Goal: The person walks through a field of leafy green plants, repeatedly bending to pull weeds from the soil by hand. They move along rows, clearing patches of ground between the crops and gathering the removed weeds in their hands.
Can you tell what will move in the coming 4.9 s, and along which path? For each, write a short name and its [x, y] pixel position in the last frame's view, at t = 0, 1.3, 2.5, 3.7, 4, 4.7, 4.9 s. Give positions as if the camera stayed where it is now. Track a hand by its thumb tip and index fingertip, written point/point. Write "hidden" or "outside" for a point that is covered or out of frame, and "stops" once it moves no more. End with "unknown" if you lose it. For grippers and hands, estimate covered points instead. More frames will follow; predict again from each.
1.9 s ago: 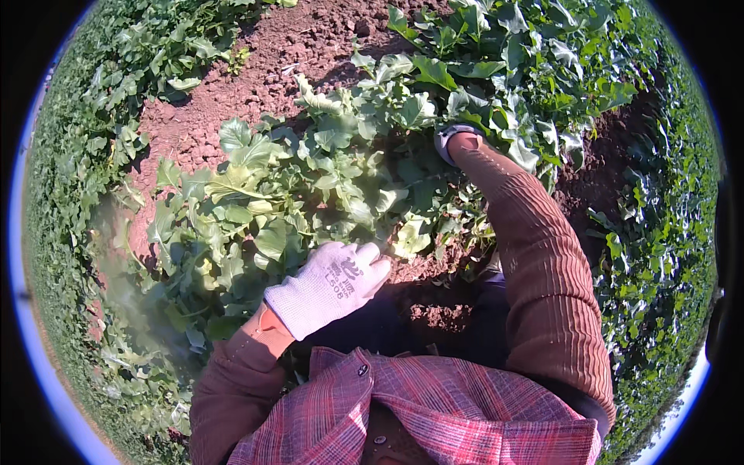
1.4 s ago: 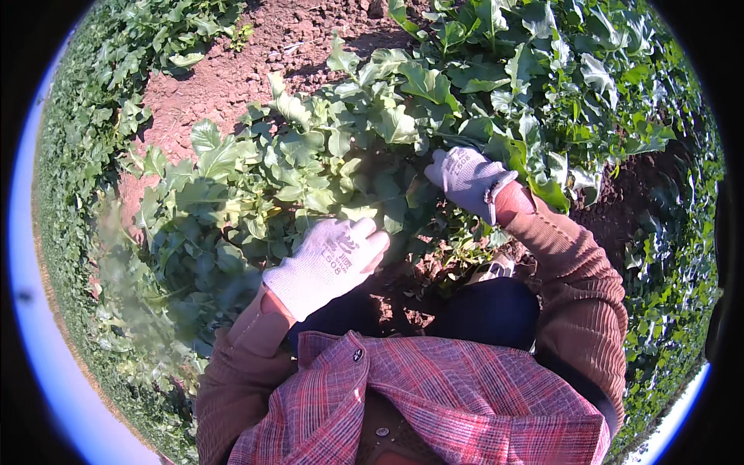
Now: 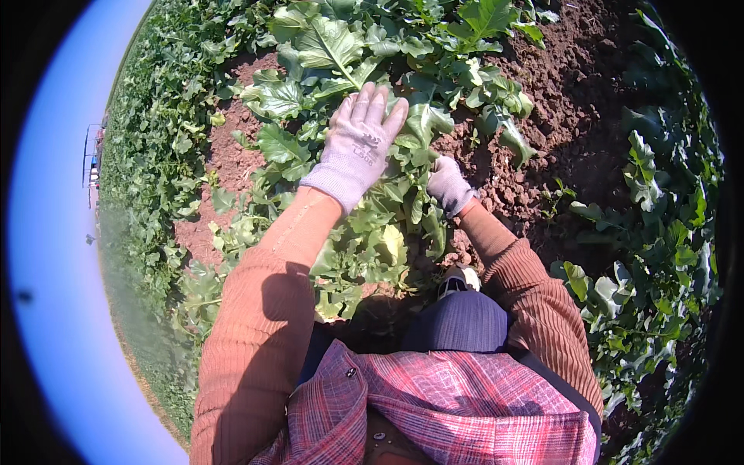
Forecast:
left hand: [383, 143]/[403, 102] [366, 142]/[365, 94] [370, 156]/[370, 107] stops
right hand: [414, 175]/[412, 161] [380, 192]/[389, 169] [512, 113]/[521, 101] [458, 103]/[463, 106] [454, 107]/[458, 112] [473, 104]/[480, 102] [476, 97]/[476, 100]

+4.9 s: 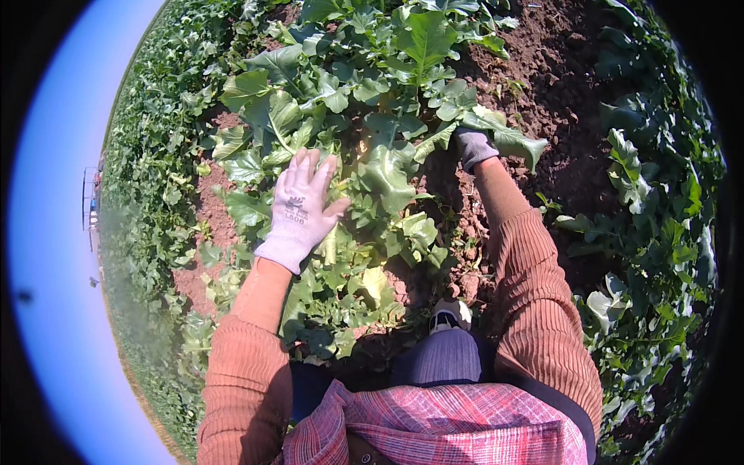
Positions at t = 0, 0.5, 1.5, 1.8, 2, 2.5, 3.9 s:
right hand: [446, 123]/[447, 125] [479, 162]/[488, 164] [503, 103]/[515, 83] [433, 85]/[423, 76] [473, 90]/[474, 91] [413, 62]/[415, 57] [548, 135]/[539, 140]

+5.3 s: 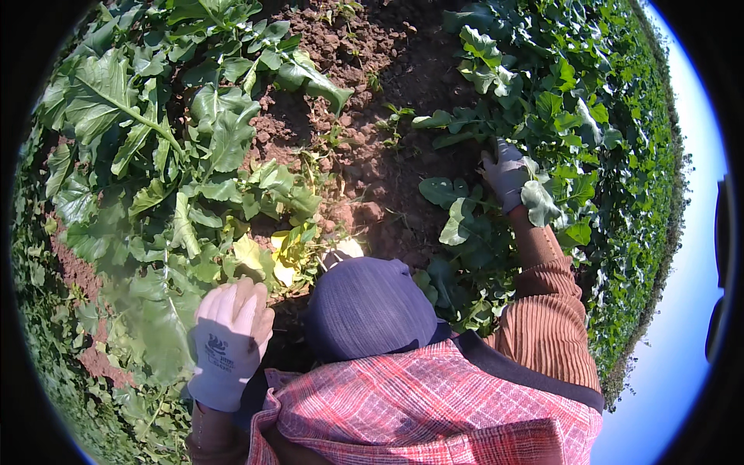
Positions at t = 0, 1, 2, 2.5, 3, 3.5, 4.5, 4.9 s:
small green weed sprig: hidden hidden hidden hidden hidden hidden [593, 156] [581, 169]
left hand: [264, 314]/[258, 286] [270, 316]/[262, 287] [275, 294]/[270, 264] [269, 295]/[262, 266] [271, 292]/[264, 261] [276, 285]/[269, 255] [399, 329]/[411, 293] [396, 322]/[412, 281]
right hand: [483, 155]/[494, 146] [491, 44]/[496, 49] [497, 75]/[502, 74] [492, 72]/[499, 63] [474, 62]/[493, 58] [451, 49]/[455, 54] [603, 154]/[586, 151] [583, 174]/[577, 169]

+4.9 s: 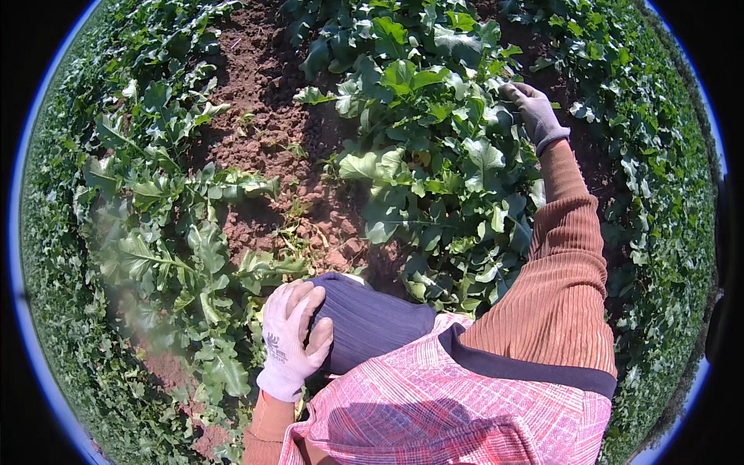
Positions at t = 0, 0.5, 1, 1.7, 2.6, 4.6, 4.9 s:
small green weed sprig: [502, 84] [399, 106] [255, 166] [255, 166] [255, 166] hidden hidden
left hand: [330, 324]/[321, 290] [329, 324]/[319, 290] [336, 324]/[321, 293] [337, 325]/[321, 297] [338, 324]/[320, 299] [327, 338]/[321, 329] [317, 415]/[308, 406]
right hand: [504, 87]/[501, 86] [477, 107]/[453, 110] [449, 196]/[447, 204] [476, 208]/[472, 193] [421, 215]/[410, 198] [234, 134]/[237, 123] [243, 128]/[248, 116]

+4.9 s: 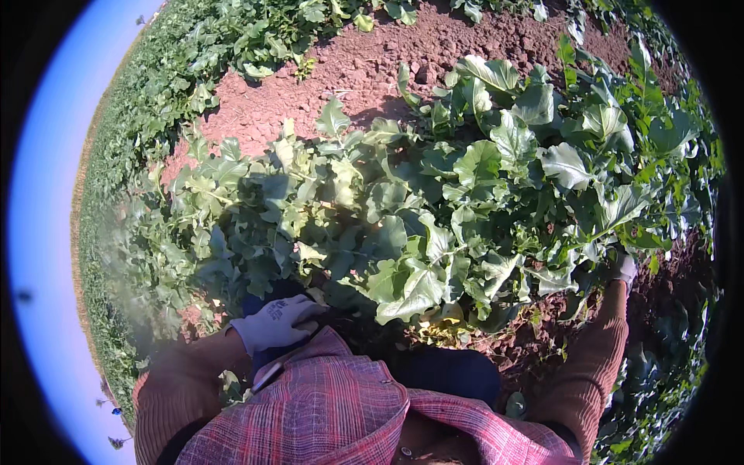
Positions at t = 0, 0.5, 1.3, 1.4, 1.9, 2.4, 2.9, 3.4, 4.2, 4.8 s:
left hand: [315, 333]/[322, 313] [244, 341]/[248, 329] [215, 413]/[222, 403] [215, 414]/[222, 406] [223, 414]/[222, 410] [233, 418]/[233, 412] [237, 431]/[241, 423] [238, 429]/[245, 420] [356, 160]/[355, 154] [346, 173]/[351, 155]
right hand: [614, 246]/[620, 249] [596, 162]/[591, 144] [426, 165]/[445, 167] [420, 157]/[435, 159] [346, 141]/[356, 132] [323, 184]/[327, 169] [396, 158]/[409, 161] [408, 153]/[417, 153] [301, 399]/[317, 386] [312, 379]/[326, 368]

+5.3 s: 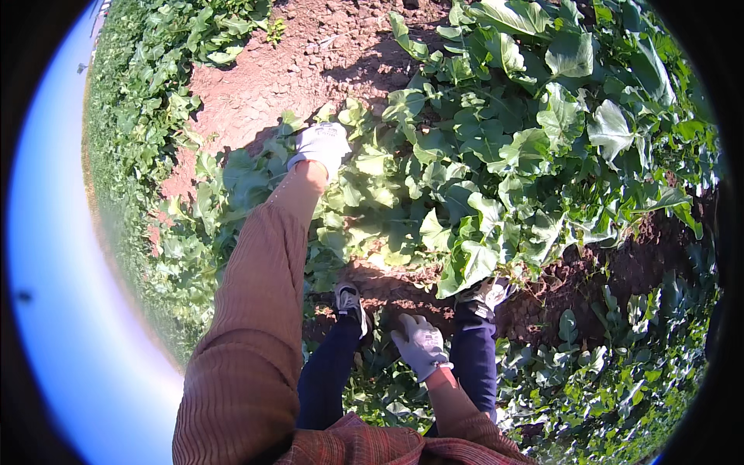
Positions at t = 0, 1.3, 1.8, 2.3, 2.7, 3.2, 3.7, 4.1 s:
left hand: [342, 142]/[335, 143] [301, 318]/[293, 300] [289, 396]/[288, 375] [280, 421]/[280, 404] [263, 423]/[262, 404] [288, 433]/[288, 411] [314, 408]/[312, 391] [316, 389]/[314, 374]
right hand: [394, 334]/[403, 317] [411, 331]/[418, 319] [553, 362]/[554, 359] [461, 423]/[467, 411] unknown

